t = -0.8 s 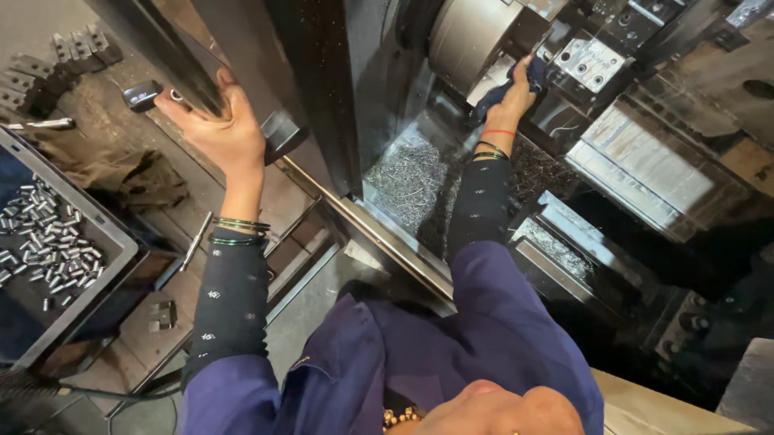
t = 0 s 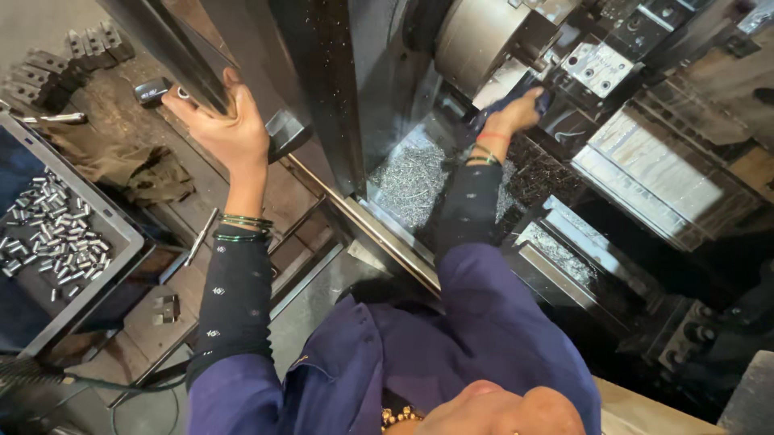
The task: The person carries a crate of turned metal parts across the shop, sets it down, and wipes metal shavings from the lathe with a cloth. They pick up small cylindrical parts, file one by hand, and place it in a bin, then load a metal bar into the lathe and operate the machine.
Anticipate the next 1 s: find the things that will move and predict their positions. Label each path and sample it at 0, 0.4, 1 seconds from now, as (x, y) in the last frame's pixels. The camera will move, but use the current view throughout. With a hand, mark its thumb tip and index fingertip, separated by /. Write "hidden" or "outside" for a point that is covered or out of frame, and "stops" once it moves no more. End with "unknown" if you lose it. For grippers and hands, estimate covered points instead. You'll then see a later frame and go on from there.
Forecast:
dark blue cloth: (508, 103) (512, 94) (490, 128)
right hand: (534, 72)/(534, 64) (544, 44)/(542, 42) (539, 93)/(526, 96)

